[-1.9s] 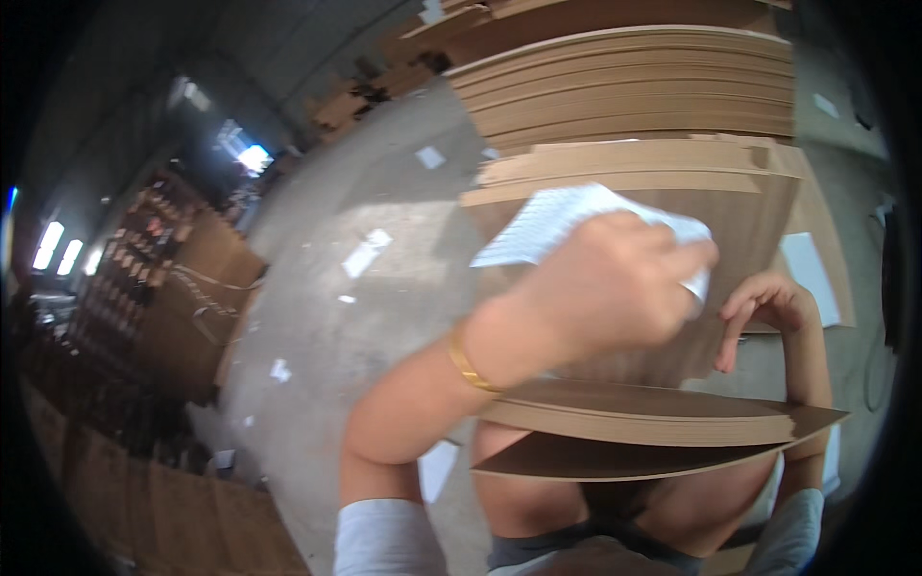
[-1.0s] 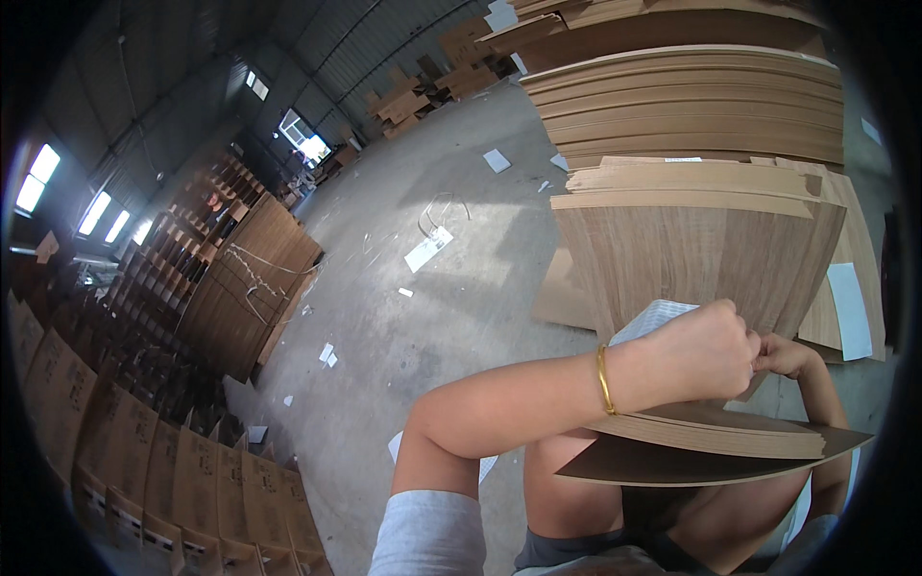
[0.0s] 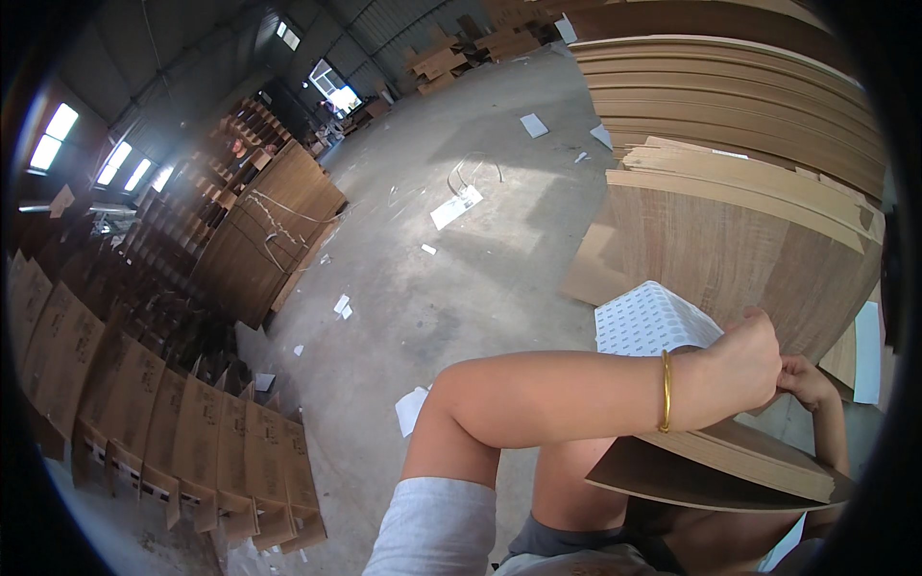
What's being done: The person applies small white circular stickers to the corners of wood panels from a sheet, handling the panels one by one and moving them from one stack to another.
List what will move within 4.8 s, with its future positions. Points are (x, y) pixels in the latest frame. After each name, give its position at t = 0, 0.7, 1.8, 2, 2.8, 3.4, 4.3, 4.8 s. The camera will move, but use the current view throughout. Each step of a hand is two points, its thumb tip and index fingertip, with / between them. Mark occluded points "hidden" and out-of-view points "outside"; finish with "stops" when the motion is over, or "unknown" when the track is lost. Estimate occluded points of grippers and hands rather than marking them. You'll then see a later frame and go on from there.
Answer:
white sheet of round stickers: (651, 320) (653, 320) (656, 325) (656, 327) (646, 326) (647, 324) (657, 334) (655, 339)
left hand: (728, 377)/(724, 376) (718, 392)/(732, 372) (726, 392)/(740, 376) (722, 392)/(731, 383) (708, 381)/(701, 375) (709, 373)/(704, 370) (735, 393)/(724, 389) (740, 396)/(731, 392)
right hand: (772, 374)/(757, 374) (773, 372)/(762, 373) (774, 367)/(763, 368) (773, 367)/(761, 371) (756, 357)/(744, 356) (754, 353)/(742, 352) (764, 363)/(753, 372) (768, 363)/(758, 367)

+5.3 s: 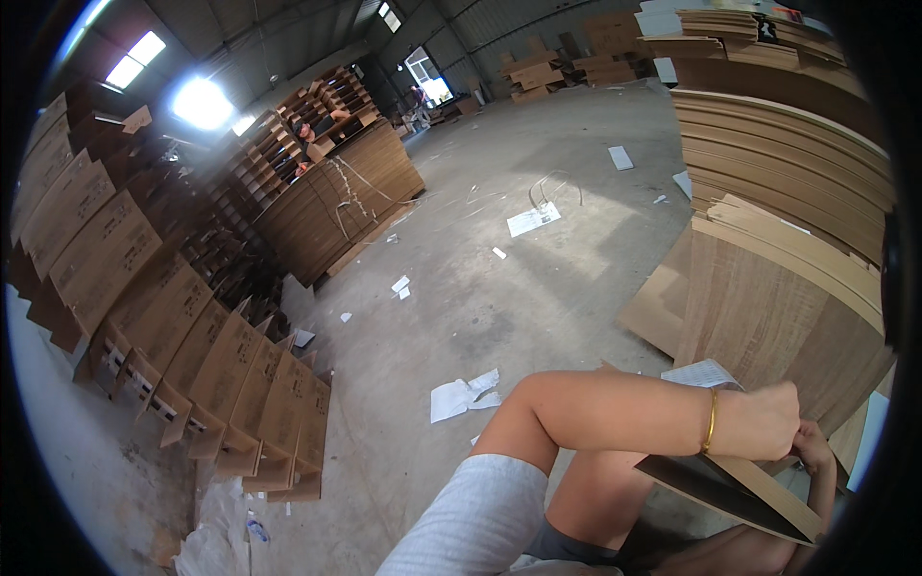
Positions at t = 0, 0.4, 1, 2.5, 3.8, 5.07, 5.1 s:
right hand: (786, 429)/(778, 433) (787, 426)/(779, 432) (786, 431)/(780, 430) (788, 425)/(778, 428) (795, 420)/(787, 416) (786, 422)/(777, 420) (786, 423)/(778, 420)

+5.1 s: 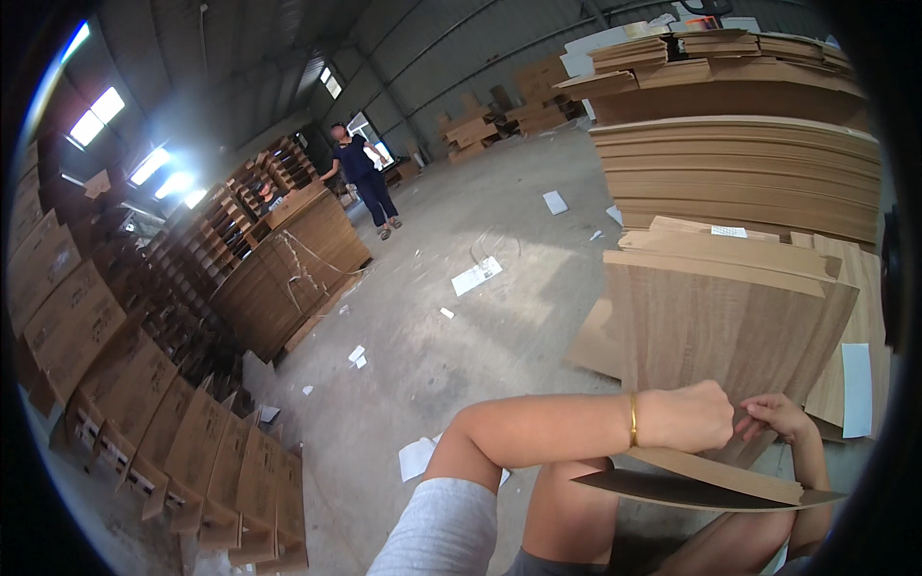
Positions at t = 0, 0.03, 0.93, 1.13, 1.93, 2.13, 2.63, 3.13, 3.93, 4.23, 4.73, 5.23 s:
white sheet of round stickers: hidden hidden hidden hidden hidden hidden hidden (667, 446) hidden hidden (473, 306) (605, 306)
left hand: (701, 440)/(695, 436) (702, 440)/(695, 436) (710, 442)/(705, 435) (713, 443)/(709, 436) (706, 446)/(701, 439) (707, 444)/(702, 439) (700, 443)/(697, 437) (625, 518)/(626, 498) (576, 488)/(581, 484) (578, 486)/(586, 490) (472, 276)/(472, 268) (662, 350)/(670, 327)
right hand: (751, 408)/(743, 408) (751, 408)/(743, 408) (755, 409)/(748, 408) (758, 410)/(750, 409) (757, 410)/(749, 409) (757, 410)/(749, 411) (754, 409)/(745, 410) (735, 397)/(726, 402) (736, 396)/(728, 400) (737, 398)/(729, 405) (750, 404)/(742, 405) (759, 410)/(753, 410)

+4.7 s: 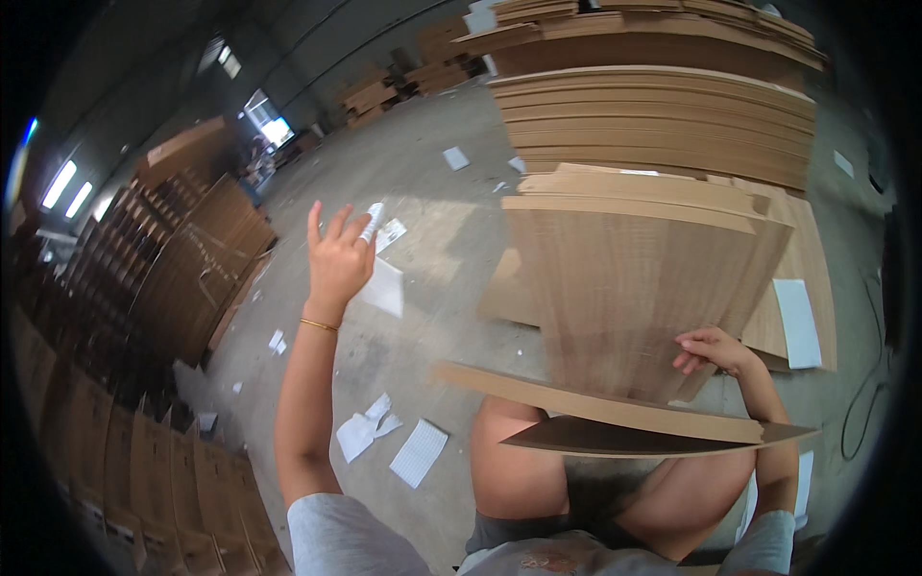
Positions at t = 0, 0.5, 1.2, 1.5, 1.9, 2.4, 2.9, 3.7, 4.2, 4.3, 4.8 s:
white sheet of round stickers: (380, 274) (516, 258) (584, 298) (423, 308) (501, 309) (556, 263) (564, 253) (568, 267) (513, 282) (526, 296) (462, 244)
bundle of thin wood panels: (619, 413) (619, 413) (619, 413) (619, 413) (613, 390) (638, 350) (645, 332) (638, 336) (618, 363) (623, 382) (624, 422)
left hand: (375, 243)/(375, 235) (584, 298)/(590, 273) (581, 329)/(581, 311) (413, 363)/(404, 345) (472, 330)/(491, 316) (507, 291)/(524, 279) (518, 287)/(537, 277) (506, 301)/(518, 291) (475, 270)/(484, 267) (473, 270)/(480, 267) (402, 238)/(406, 213)
right hand: (686, 343)/(677, 344) (697, 347)/(690, 348) (699, 341)/(690, 338) (837, 365)/(809, 328) (765, 419)/(779, 355) (757, 356)/(763, 329) (777, 346)/(776, 331) (746, 366)/(750, 357) (687, 396)/(702, 358) (686, 409)/(691, 390) (788, 382)/(788, 359)

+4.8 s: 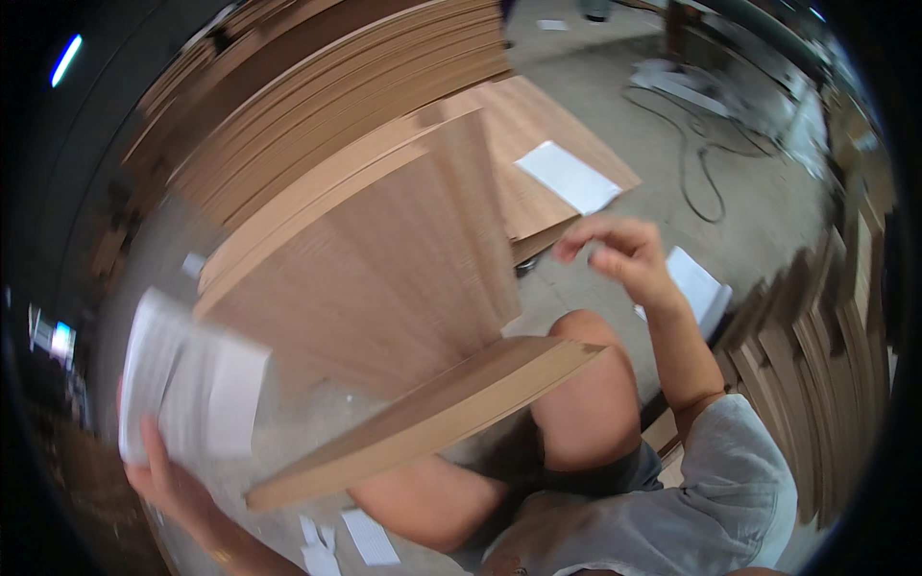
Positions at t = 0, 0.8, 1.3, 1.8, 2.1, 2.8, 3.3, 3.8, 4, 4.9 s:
white sheet of round stickers: (190, 386) (350, 324) (341, 314) (302, 316) (176, 281) (304, 333) (324, 322) (255, 304) (237, 302) (127, 263)
thin wood-grain panel: (367, 281) (367, 281) (367, 281) (367, 281) (375, 302) (433, 386) stops
thin wood-grain panel: hidden hidden hidden hidden hidden (373, 278) (373, 278) (373, 278) (373, 278) (372, 300)
left hand: (146, 424)/(136, 395) (308, 286)/(308, 274) (326, 273)/(316, 268) (283, 274)/(275, 266) (183, 284)/(164, 269) (252, 300)/(246, 281) (276, 294)/(277, 279) (197, 293)/(199, 285) (166, 301)/(169, 293) (85, 307)/(76, 297)
right hand: (590, 263)/(571, 241) (386, 245)/(383, 228) (437, 215)/(431, 218) (461, 171)/(459, 163) (444, 190)/(413, 173) (442, 261)/(428, 216) (374, 247)/(371, 228) (411, 195)/(422, 188) (418, 183)/(422, 170) (430, 223)/(434, 203)

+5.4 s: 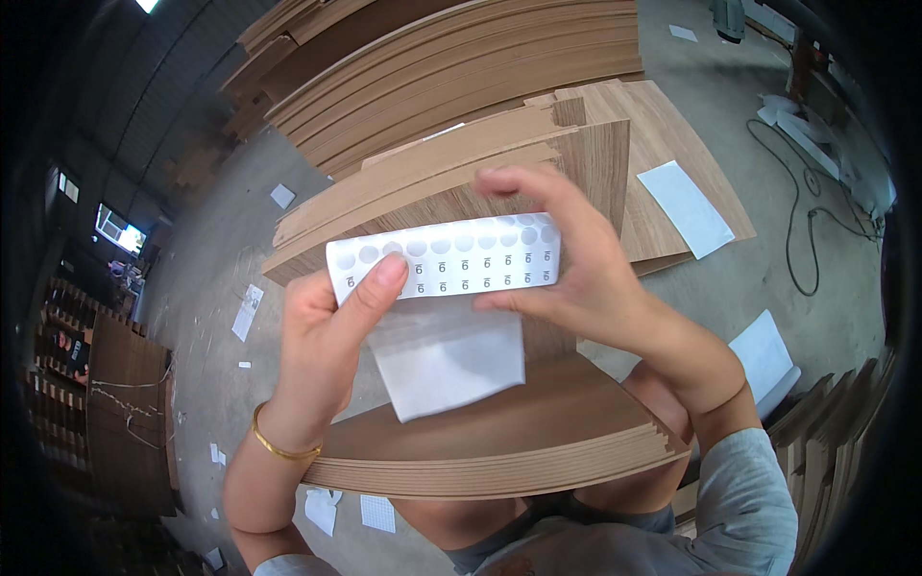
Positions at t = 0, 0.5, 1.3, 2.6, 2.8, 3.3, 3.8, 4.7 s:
white sheet of round stickers: (444, 302) (475, 313) (458, 335) (207, 221) (208, 243) (417, 294) (451, 337) (154, 230)
thin wood-grain panel: (447, 209) (447, 209) (447, 209) (445, 275) (440, 296) (502, 417) stops
thin wood-grain panel: hidden hidden hidden hidden (437, 213) (437, 213) (437, 213) (452, 270)
left hand: (393, 265)/(417, 256) (399, 260)/(436, 246) (461, 283)/(479, 258) (149, 294)/(109, 232) (150, 276)/(130, 241) (413, 290)/(440, 257) (426, 309)/(453, 296) (162, 328)/(86, 311)
right hand: (491, 284)/(500, 177) (500, 272)/(493, 239) (491, 266)/(481, 260) (532, 213)/(513, 184) (536, 227)/(527, 207) (466, 295)/(456, 279) (463, 294)/(468, 279) (550, 196)/(539, 174)

